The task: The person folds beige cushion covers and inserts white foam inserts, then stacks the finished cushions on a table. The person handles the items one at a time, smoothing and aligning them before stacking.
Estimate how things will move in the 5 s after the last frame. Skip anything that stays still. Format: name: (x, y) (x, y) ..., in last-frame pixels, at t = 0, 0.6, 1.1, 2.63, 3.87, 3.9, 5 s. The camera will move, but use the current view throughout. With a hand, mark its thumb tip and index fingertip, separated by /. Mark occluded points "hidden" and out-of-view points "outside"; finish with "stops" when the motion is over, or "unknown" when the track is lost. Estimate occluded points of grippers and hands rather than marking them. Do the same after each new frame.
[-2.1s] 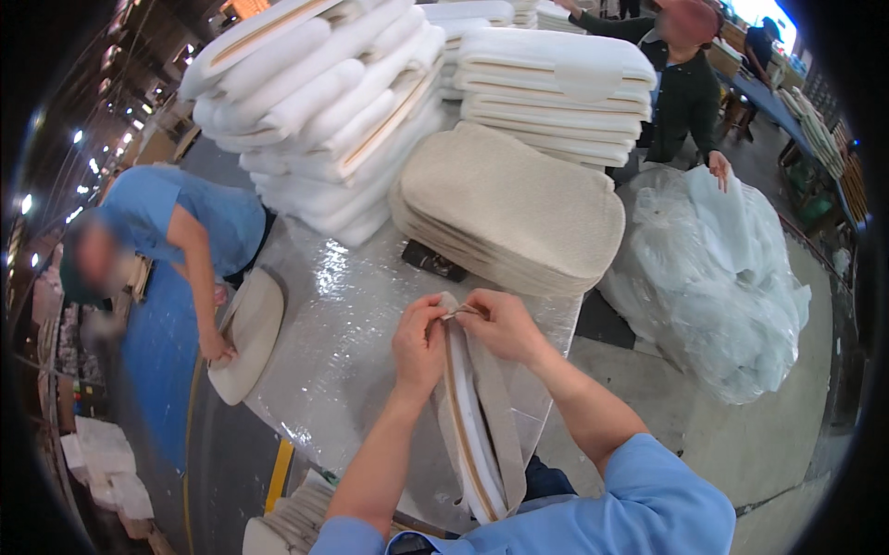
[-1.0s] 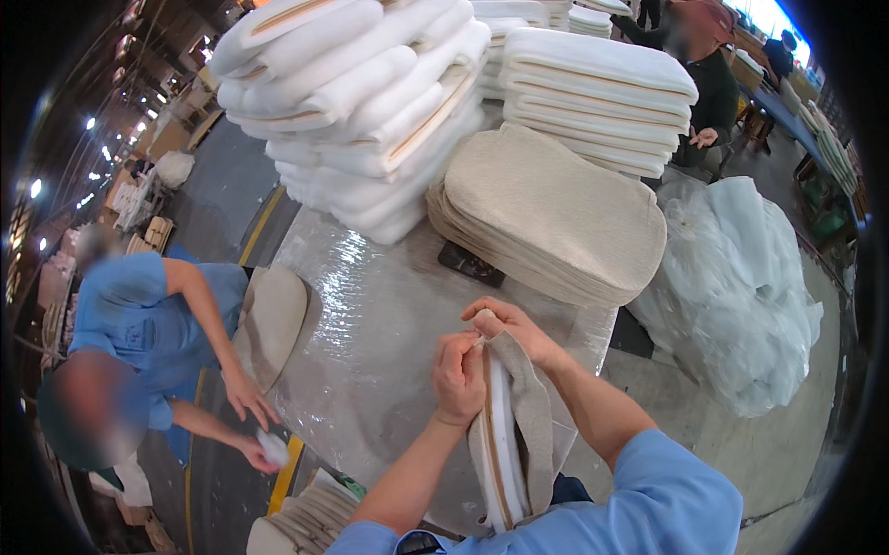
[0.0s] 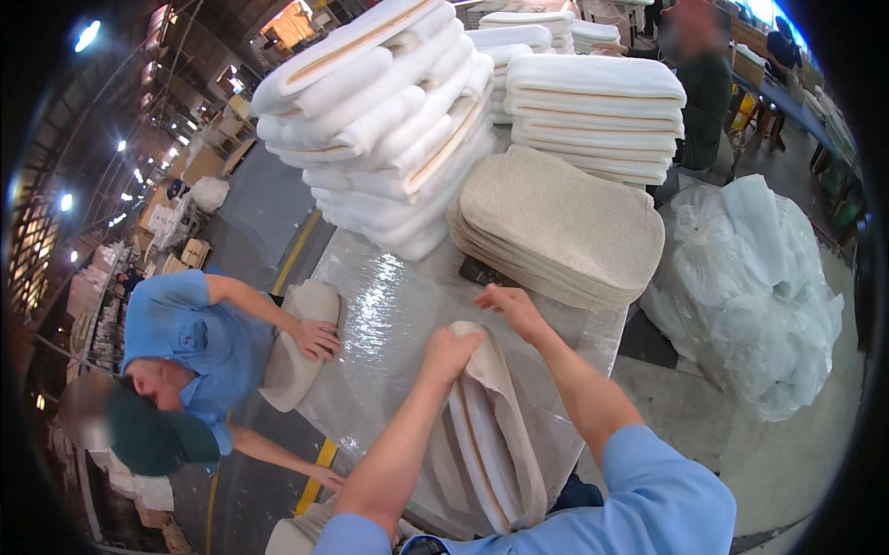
beige cushion cover with white foam insert: (486, 433) (487, 431) (453, 441) (512, 453) (516, 456) (515, 456) (516, 444)
left hand: (476, 337)/(473, 334) (457, 358)/(455, 345) (368, 407)/(361, 386) (514, 544)/(496, 509) (479, 353)/(475, 349) (479, 353)/(476, 348) (498, 321)/(525, 332)
right hand: (481, 293)/(470, 307) (508, 361)/(482, 374) (541, 448)/(524, 456) (499, 362)/(490, 329) (494, 350)/(489, 337) (493, 349)/(485, 335) (502, 383)/(495, 375)

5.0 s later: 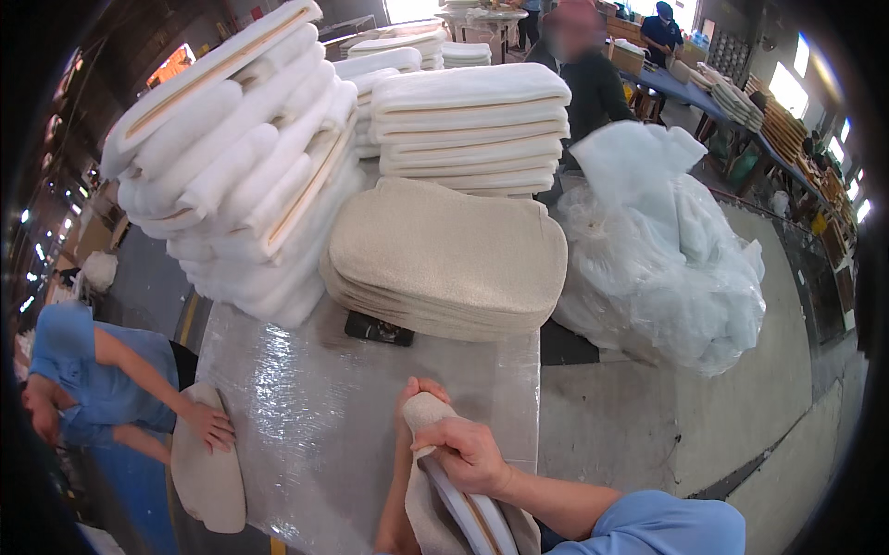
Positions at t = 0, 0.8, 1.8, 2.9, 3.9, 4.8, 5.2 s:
beige cushion cover with white foam insert: (465, 506) (458, 499) (460, 487) (501, 465) (449, 519) (484, 540) (493, 552)
left hand: (405, 378)/(438, 384) (428, 402)/(438, 391) (420, 402)/(422, 389) (465, 546)/(482, 551) (339, 553)/(360, 546) (454, 514)/(441, 505) (461, 525)/(447, 521)
right hand: (428, 448)/(417, 443) (443, 449)/(426, 445) (422, 384)/(400, 367) (464, 360)/(449, 347) (553, 432)/(528, 447) (472, 490)/(477, 480) (471, 513)/(476, 498)

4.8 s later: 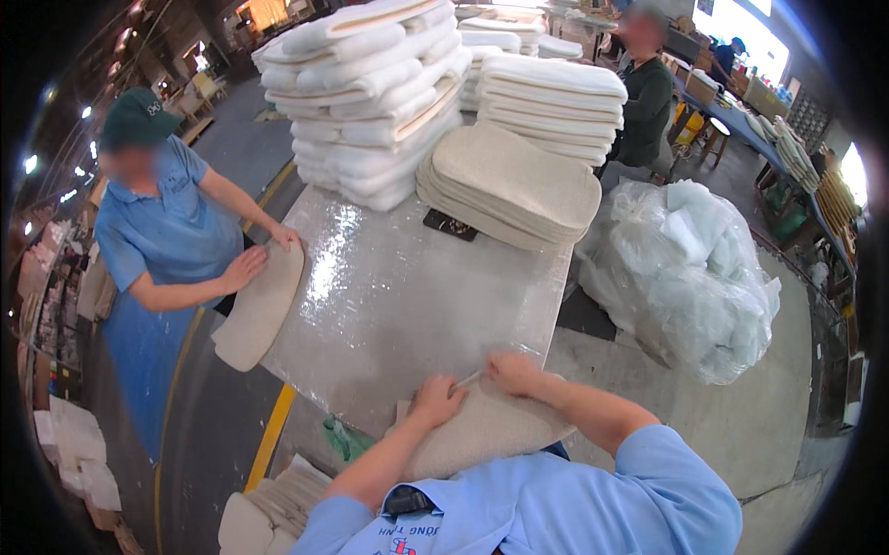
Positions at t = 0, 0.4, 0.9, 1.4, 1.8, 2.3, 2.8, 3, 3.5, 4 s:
beige cushion cover with white foam insert: (483, 427) (487, 442) (493, 446) (480, 443) (483, 444) (492, 440) (488, 434) (488, 435) (482, 435) (478, 380)
left hand: (467, 390)/(457, 384) (469, 404)/(456, 401) (473, 397)/(466, 402) (442, 407)/(429, 415) (424, 412)/(415, 423) (416, 421)/(410, 422) (469, 454)/(465, 438) (464, 440)/(463, 429) (394, 446)/(399, 441) (381, 351)/(397, 346)
right hand: (487, 373)/(493, 368) (480, 394)/(487, 385) (479, 391)/(486, 391) (475, 395)/(481, 391) (483, 397)/(489, 394) (517, 391)/(520, 388) (490, 454)/(472, 440) (485, 439)/(469, 427) (531, 456)/(502, 430) (501, 421)/(492, 374)

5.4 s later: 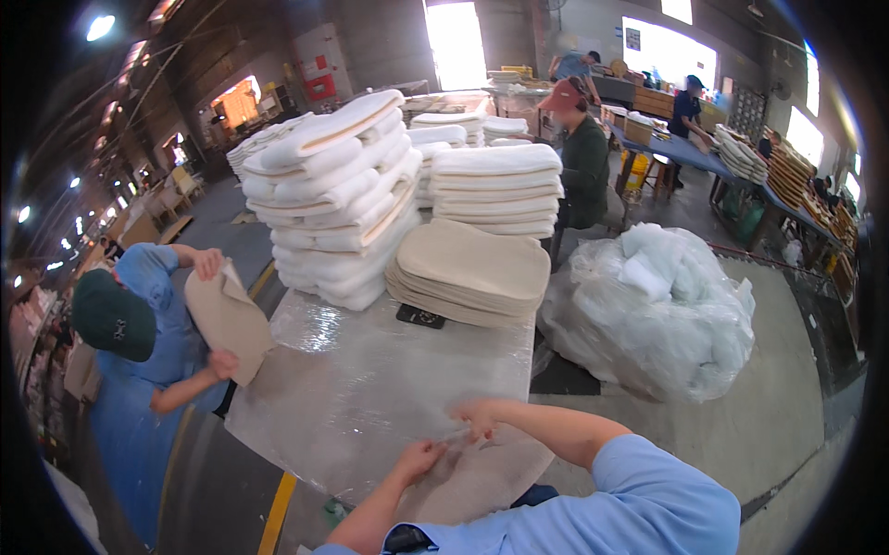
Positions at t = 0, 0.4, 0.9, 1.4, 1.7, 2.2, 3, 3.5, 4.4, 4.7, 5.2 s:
beige cushion cover with white foam insert: (479, 479) (485, 484) (478, 486) (470, 483) (469, 493) (474, 487) (485, 497) (456, 449) (459, 447) (452, 419) (469, 424)
left hand: (451, 443)/(446, 453) (447, 468)/(440, 470) (443, 459)/(434, 465) (448, 520)/(444, 501) (440, 507)/(433, 491) (417, 525)/(383, 517) (402, 505)/(391, 521) (387, 481)/(389, 489) (422, 485)/(400, 484) (418, 493)/(384, 474) (419, 488)/(392, 460)
right hand: (468, 437)/(467, 428) (467, 450)/(470, 444) (468, 447)/(469, 441) (491, 499)/(476, 485) (482, 486)/(468, 476) (523, 450)/(538, 413) (506, 434)/(534, 429) (471, 395)/(480, 360) (483, 362)/(497, 355) (533, 321)/(518, 344) (556, 333)/(539, 348)

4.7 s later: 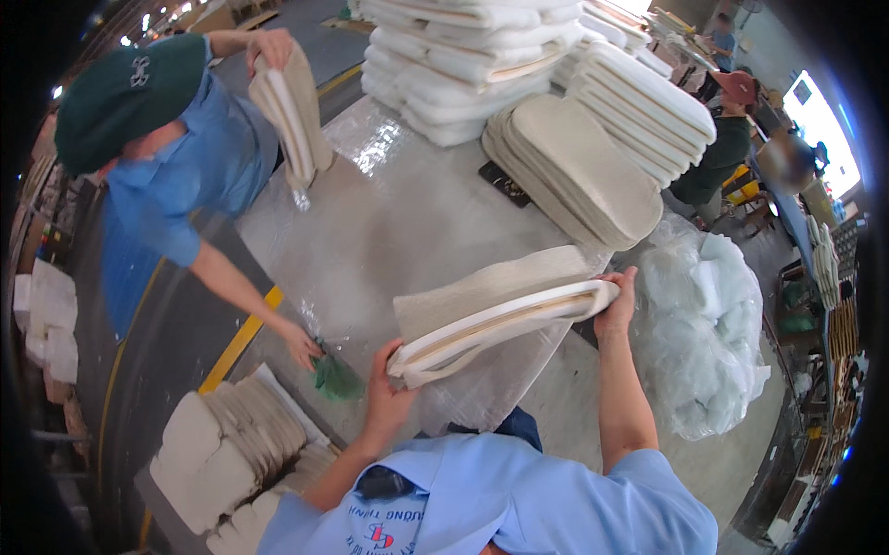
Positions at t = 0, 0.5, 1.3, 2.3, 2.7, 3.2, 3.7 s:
beige cushion cover with white foam insert: (500, 316) (512, 331) (511, 345) (533, 336) (534, 341) (533, 336) (543, 337)
left hand: (423, 378)/(397, 342) (428, 376)/(416, 333) (422, 405)/(419, 375) (489, 431)/(504, 378) (559, 268)/(570, 235) (571, 244)/(573, 241) (567, 252)/(570, 249)
right hand: (628, 266)/(601, 276) (636, 290)/(614, 293) (631, 285)/(604, 286) (572, 262)/(581, 239) (587, 258)/(579, 263) (573, 259)/(574, 257) (591, 241)/(581, 236)

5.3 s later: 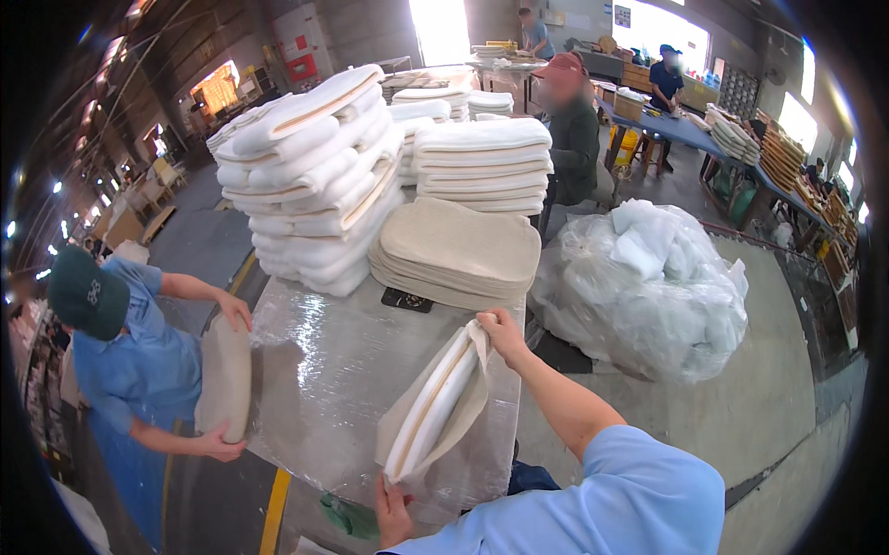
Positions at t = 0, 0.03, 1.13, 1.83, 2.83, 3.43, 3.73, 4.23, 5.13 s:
left hand: (391, 485)/(382, 470) (383, 478)/(374, 464) (375, 327)/(397, 321) (407, 350)/(404, 338) (364, 292)/(379, 288) (439, 294)/(452, 299) (411, 289)/(428, 289) (431, 315)/(435, 310) (399, 334)/(405, 333)
right hand: (475, 312)/(478, 311) (477, 310)/(481, 309) (494, 487)/(500, 485) (410, 338)/(407, 328) (401, 346)/(399, 346) (401, 365)/(399, 363) (399, 363)/(397, 361) (403, 359)/(404, 360) (407, 363)/(405, 360)

